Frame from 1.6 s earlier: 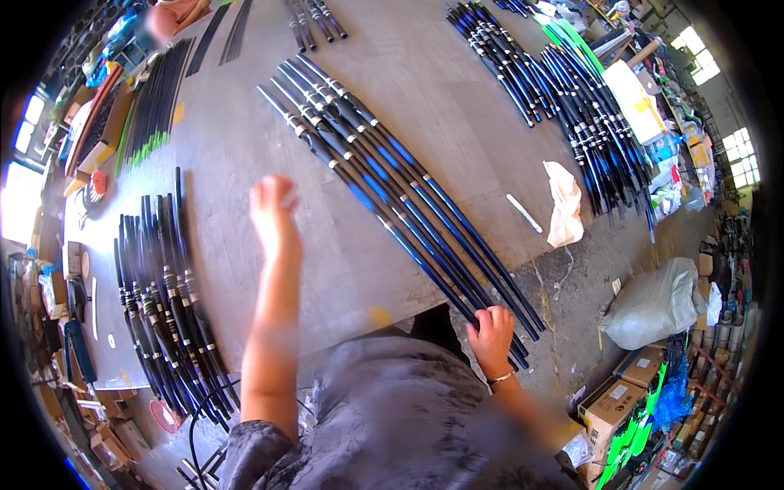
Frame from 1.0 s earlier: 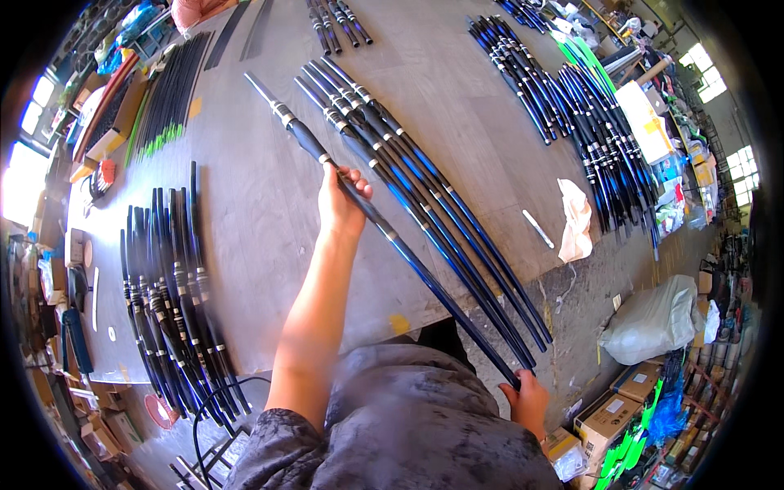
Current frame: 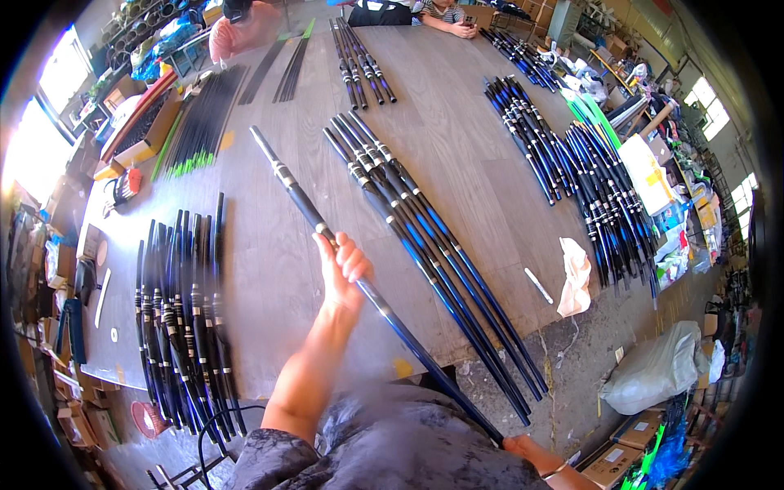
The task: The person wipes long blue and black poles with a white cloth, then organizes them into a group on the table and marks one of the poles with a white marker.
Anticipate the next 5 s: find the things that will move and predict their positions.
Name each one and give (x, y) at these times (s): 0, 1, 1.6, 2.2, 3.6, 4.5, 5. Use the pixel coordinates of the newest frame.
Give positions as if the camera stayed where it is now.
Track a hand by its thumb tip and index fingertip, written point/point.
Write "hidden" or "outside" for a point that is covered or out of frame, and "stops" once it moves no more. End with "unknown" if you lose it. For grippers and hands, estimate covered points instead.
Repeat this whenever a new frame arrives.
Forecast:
blue and black pole: (368, 290) (538, 309) (548, 243) (535, 255) (338, 311) (208, 314) (211, 305)
left hand: (315, 235)/(338, 244) (376, 285)/(381, 303) (422, 314)/(447, 328) (439, 347)/(442, 330) (360, 318)/(366, 301) (217, 325)/(203, 323) (226, 315)/(208, 303)
right hand: (499, 449)/(501, 459) (669, 310)/(701, 281) (593, 183)/(584, 178) (585, 190)/(575, 188) (410, 338)/(402, 310) (486, 352)/(491, 338) (490, 371)/(499, 361)

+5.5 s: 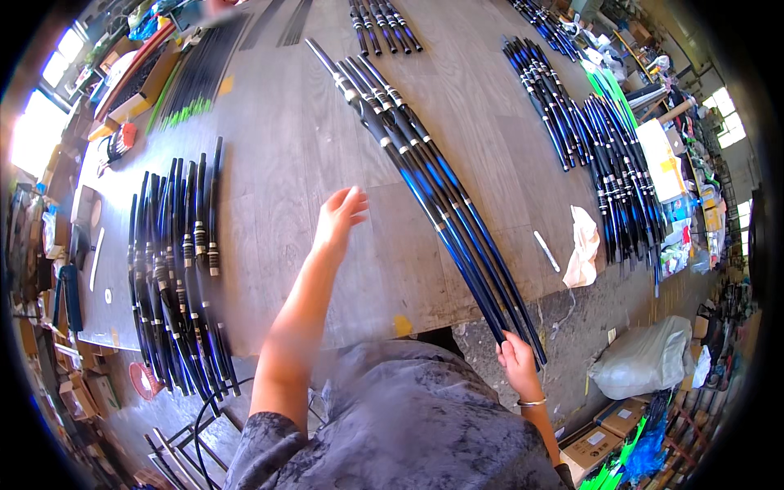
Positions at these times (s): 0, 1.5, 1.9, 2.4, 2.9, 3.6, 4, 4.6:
blue and black pole: (418, 194) (430, 219) (445, 245) (544, 263) (555, 182) (547, 195) (539, 199) (500, 193)
left hand: (356, 188)/(361, 191) (449, 259)/(475, 284) (284, 156)/(303, 141) (343, 229)/(352, 246) (420, 264)/(443, 273) (421, 305)/(444, 300) (430, 325)/(447, 302) (428, 316)/(430, 291)
right hand: (503, 342)/(498, 335) (483, 348)/(478, 360) (545, 334)/(561, 328) (696, 288)/(725, 266) (578, 165)/(565, 147) (595, 142)/(579, 134) (585, 146)/(572, 141) (537, 170)/(520, 166)

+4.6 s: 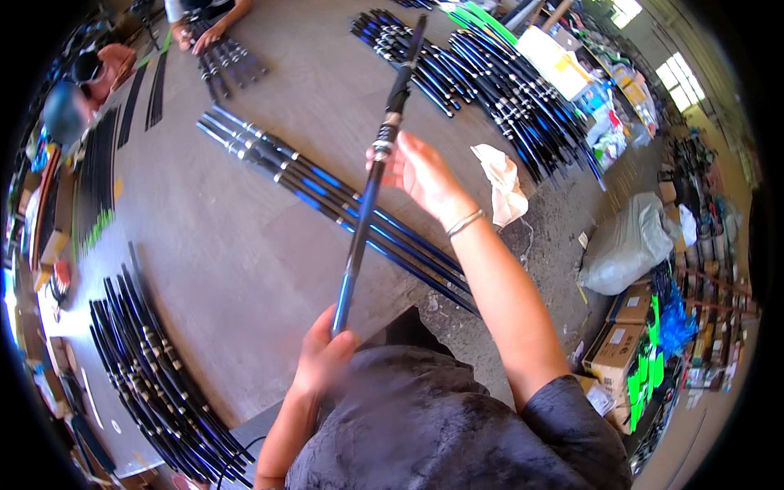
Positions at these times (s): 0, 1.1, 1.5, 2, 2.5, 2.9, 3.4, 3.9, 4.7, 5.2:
blue and black pole: (376, 178) (383, 162) (385, 157) (386, 156) (369, 149) (388, 143) (481, 116) (545, 111) hidden hidden
white cloth: (502, 185) (505, 179) (417, 252) (384, 269) (426, 238) stops
left hand: (352, 330)/(349, 303) (379, 282)/(376, 263) (384, 289)/(382, 264) (381, 293)/(381, 273) (371, 289)/(370, 262) (380, 273)/(367, 252) (393, 256)/(381, 237) (357, 253)/(346, 243) (344, 287)/(341, 280) (297, 244)/(304, 243)
right hand: (399, 138)/(382, 142) (531, 154)/(529, 159) (426, 246)/(408, 229) (386, 279)/(363, 266) (413, 203)/(408, 177) (383, 185)/(370, 185) (498, 155)/(492, 155) (555, 132)/(557, 123) (467, 313)/(477, 301) (461, 320)/(470, 310)

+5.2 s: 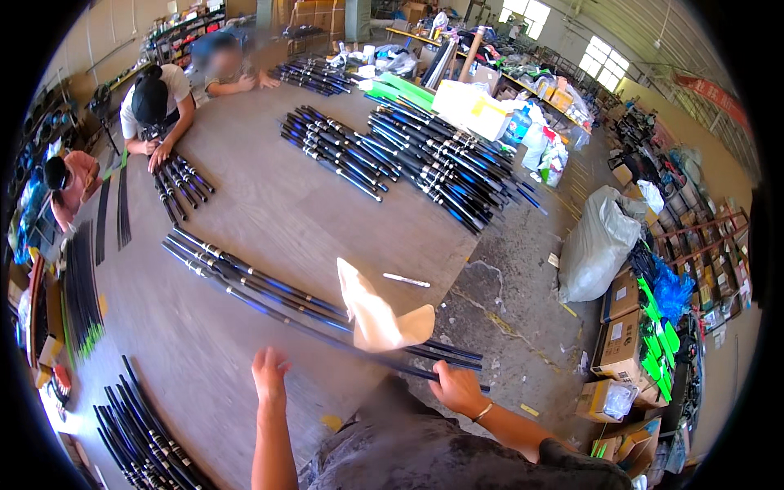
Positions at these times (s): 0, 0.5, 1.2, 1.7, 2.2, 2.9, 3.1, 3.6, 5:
blue and black pole: (294, 325) (274, 321) (260, 340) (282, 384) (278, 386) (330, 340) (337, 362) (424, 261) (366, 248)
left hand: (269, 347)/(276, 345) (227, 311)/(238, 298) (205, 322)/(219, 316) (206, 347)/(227, 359) (198, 352)/(218, 370) (165, 343)/(177, 318) (185, 330)/(194, 327) (287, 370)/(298, 383) (361, 396)/(351, 374)
right hand: (434, 383)/(439, 372) (454, 390)/(454, 378) (459, 390)/(462, 379) (463, 428)/(478, 421) (462, 425)/(478, 422) (440, 362)/(455, 351) (461, 354)/(478, 340) (502, 290)/(572, 214) (364, 206)/(347, 200)

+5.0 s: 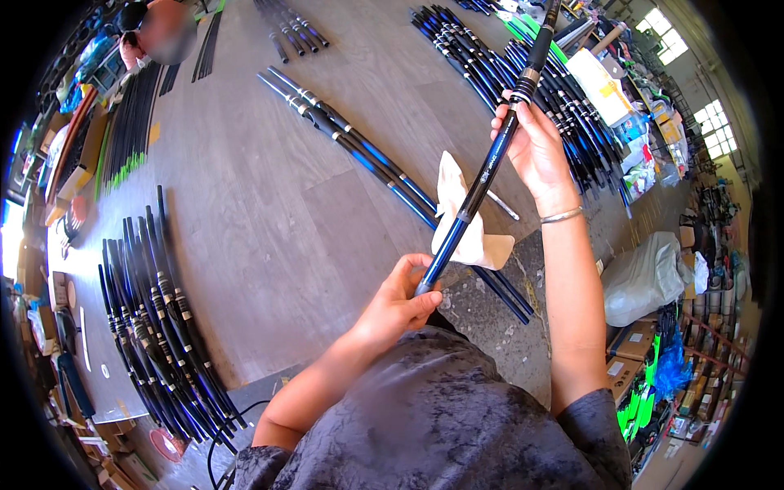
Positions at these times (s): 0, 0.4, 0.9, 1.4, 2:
blue and black pole: (500, 147) (469, 151) (397, 144) (409, 138) (407, 135)
white cloth: (463, 223) (463, 223) (458, 222) (461, 207) (450, 226)
left hand: (444, 293)/(437, 267) (426, 284)/(424, 249) (387, 267)/(381, 238) (403, 261)/(396, 232) (402, 264)/(394, 232)
right hand: (523, 105)/(504, 93) (492, 121)/(474, 122) (458, 175)/(463, 180) (466, 195)/(463, 194) (412, 254)/(395, 242)

